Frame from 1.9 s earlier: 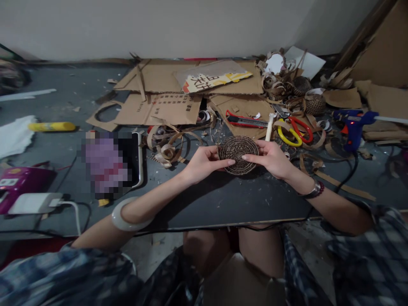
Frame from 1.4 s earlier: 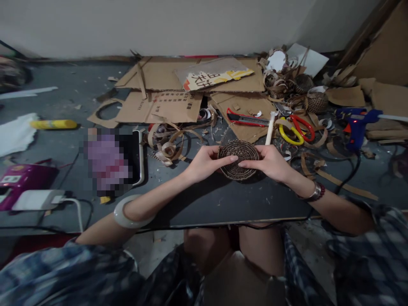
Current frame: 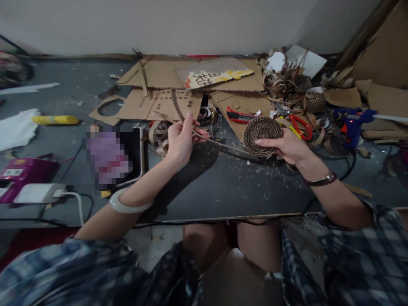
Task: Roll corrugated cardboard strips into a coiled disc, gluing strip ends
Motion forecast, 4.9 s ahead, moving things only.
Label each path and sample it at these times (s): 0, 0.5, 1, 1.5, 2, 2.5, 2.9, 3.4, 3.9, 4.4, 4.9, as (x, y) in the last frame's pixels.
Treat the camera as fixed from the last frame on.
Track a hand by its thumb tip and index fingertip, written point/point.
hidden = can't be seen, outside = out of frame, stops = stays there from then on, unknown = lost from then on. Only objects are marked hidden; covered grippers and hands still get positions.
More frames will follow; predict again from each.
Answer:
coiled corrugated cardboard disc: (263, 138) (264, 129) (259, 133) (253, 145) (260, 137) (244, 167) (237, 180) (236, 185) (241, 183) (245, 161) (241, 147)
left hand: (193, 111)/(199, 125) (227, 142)/(229, 137) (222, 134)/(222, 136) (192, 115)/(192, 129) (187, 114)/(185, 128) (208, 124)/(206, 137) (235, 153)/(229, 155) (240, 179)/(255, 149) (239, 178)/(242, 134) (243, 168)/(242, 166) (229, 154)/(234, 142)
right hand: (255, 143)/(255, 134) (257, 131)/(256, 127) (253, 135)/(249, 131) (246, 150)/(244, 141) (252, 141)/(252, 133) (241, 177)/(236, 166) (235, 190)/(229, 176) (232, 196)/(220, 171) (236, 159)/(233, 168) (250, 141)/(249, 148) (255, 138)/(252, 133)

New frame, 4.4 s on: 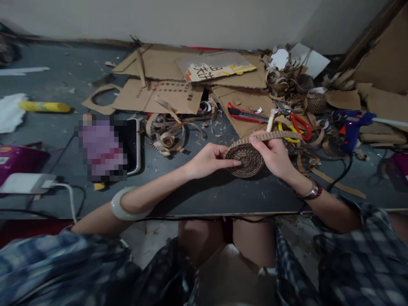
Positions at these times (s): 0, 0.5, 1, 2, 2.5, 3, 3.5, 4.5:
coiled corrugated cardboard disc: (245, 158) (241, 144) (234, 142) (235, 153) (230, 143) (234, 149) (236, 167) (236, 144)
left hand: (242, 165)/(241, 163) (228, 150)/(234, 139) (222, 150)/(221, 124) (236, 175)/(241, 147) (234, 165)/(236, 144) (232, 171)/(236, 154) (228, 192)/(246, 165) (231, 161)/(232, 150)
right hand: (250, 138)/(249, 145) (256, 135)/(253, 130) (250, 165)/(249, 124) (261, 156)/(254, 129) (271, 167)/(265, 151) (263, 152)/(266, 147) (257, 174)/(256, 159) (253, 163)/(249, 131)

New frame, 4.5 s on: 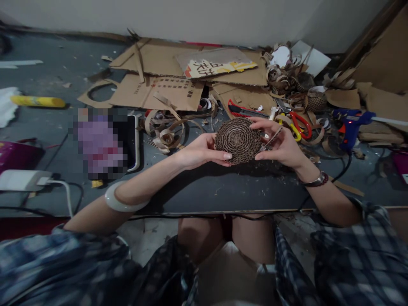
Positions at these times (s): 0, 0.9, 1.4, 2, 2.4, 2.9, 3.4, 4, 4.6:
coiled corrugated cardboard disc: (238, 141) (216, 112) (236, 145) (240, 166) (240, 146) (238, 141) (235, 148) (236, 146) (228, 133)
left hand: (232, 158)/(233, 147) (219, 126)/(215, 124) (229, 163)/(233, 152) (227, 175)/(241, 155) (238, 165)/(247, 160) (229, 156)/(244, 149) (230, 165)/(246, 163) (227, 161)/(244, 156) (222, 135)/(223, 126)
right hand: (255, 160)/(251, 128) (256, 148)/(265, 145) (261, 151)/(269, 147) (254, 186)/(238, 145) (240, 159)/(248, 136) (248, 148)/(244, 137) (248, 153)/(247, 155) (294, 103)/(285, 122) (265, 128)/(267, 128)

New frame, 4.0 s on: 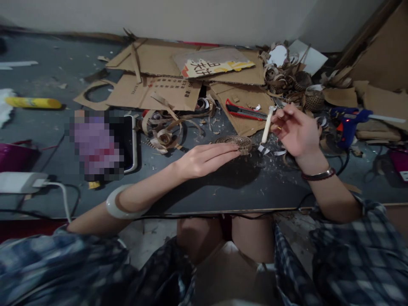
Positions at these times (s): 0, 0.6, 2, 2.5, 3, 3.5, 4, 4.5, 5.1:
coiled corrugated cardboard disc: (233, 145) (225, 132) stops
blue hot glue gun: (349, 122) (349, 122) (386, 107) (301, 85) (277, 99) (276, 98) (316, 84) (382, 117) (353, 126)
left hand: (225, 161)/(241, 155) (219, 134)/(220, 126) (219, 132)/(217, 121) stops
right hand: (291, 102)/(282, 121) (263, 127)/(264, 127) (376, 130)/(393, 121) (285, 117)/(304, 96) (277, 124)/(282, 99) (281, 124)/(284, 95) (303, 114)/(327, 87) (360, 135)/(388, 127) (351, 141)/(353, 144)

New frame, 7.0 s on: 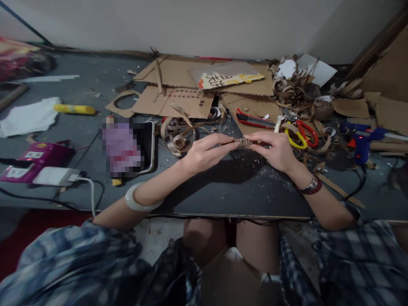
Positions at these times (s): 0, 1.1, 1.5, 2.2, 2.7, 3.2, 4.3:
coiled corrugated cardboard disc: (242, 144) (239, 141) (239, 140) (240, 141) (243, 154) stops
left hand: (229, 150)/(240, 146) (226, 143)/(243, 136) (228, 142)/(240, 135) (235, 146)/(235, 138) (238, 154)/(240, 147) stops
right hand: (249, 146)/(243, 138) (253, 143)/(241, 136) (252, 144)/(241, 134) (255, 145)/(245, 135) (254, 151)/(249, 140) stops

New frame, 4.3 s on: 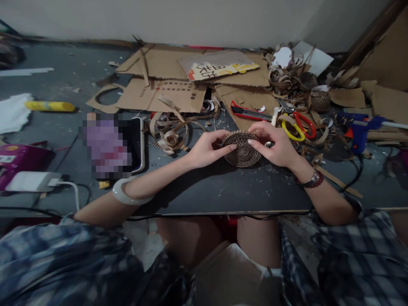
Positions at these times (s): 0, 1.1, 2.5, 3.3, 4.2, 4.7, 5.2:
coiled corrugated cardboard disc: (242, 149) (242, 149) (241, 149) (241, 149) (242, 141) stops
right hand: (250, 143)/(248, 134) (250, 143)/(250, 136) (251, 142)/(247, 135) (251, 142)/(247, 134) (246, 150)/(246, 126) (245, 152)/(246, 132) (256, 135)/(254, 123)

